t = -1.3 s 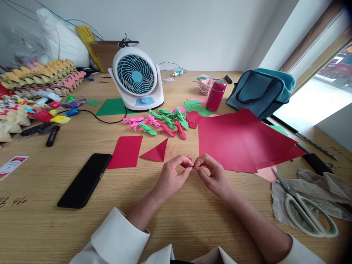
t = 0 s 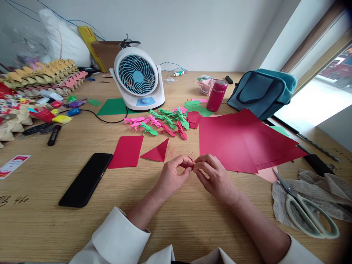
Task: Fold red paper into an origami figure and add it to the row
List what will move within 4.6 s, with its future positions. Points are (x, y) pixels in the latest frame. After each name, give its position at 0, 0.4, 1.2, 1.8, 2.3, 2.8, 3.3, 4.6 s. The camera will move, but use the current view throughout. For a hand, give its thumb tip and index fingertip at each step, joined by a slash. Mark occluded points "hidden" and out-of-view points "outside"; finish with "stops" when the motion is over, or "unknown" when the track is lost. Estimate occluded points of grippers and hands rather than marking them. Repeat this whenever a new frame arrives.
right hand: (196, 170)/(193, 170) (197, 170)/(195, 170) (198, 165)/(197, 165) (196, 165)/(197, 168) (194, 167)/(195, 170) (199, 162)/(196, 167) (198, 168)/(193, 167) (196, 166)/(197, 170)

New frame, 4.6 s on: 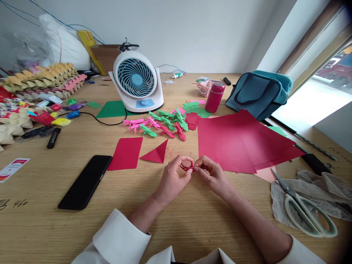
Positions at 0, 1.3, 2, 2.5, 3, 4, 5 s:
left hand: (189, 169)/(192, 163) (194, 168)/(188, 160) (188, 167)/(190, 167) (191, 167)/(190, 168) (190, 167)/(190, 164) (189, 167)/(191, 168) (191, 170)/(193, 172)

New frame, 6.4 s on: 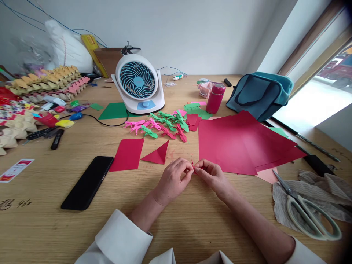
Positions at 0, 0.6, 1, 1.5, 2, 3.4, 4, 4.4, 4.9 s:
left hand: (191, 169)/(193, 173) (189, 168)/(189, 170) (188, 167)/(188, 169) (191, 169)/(191, 168) (190, 168)/(188, 169) (189, 168)/(189, 166) (190, 166)/(190, 163) (192, 167)/(192, 165) (191, 165)/(192, 166)

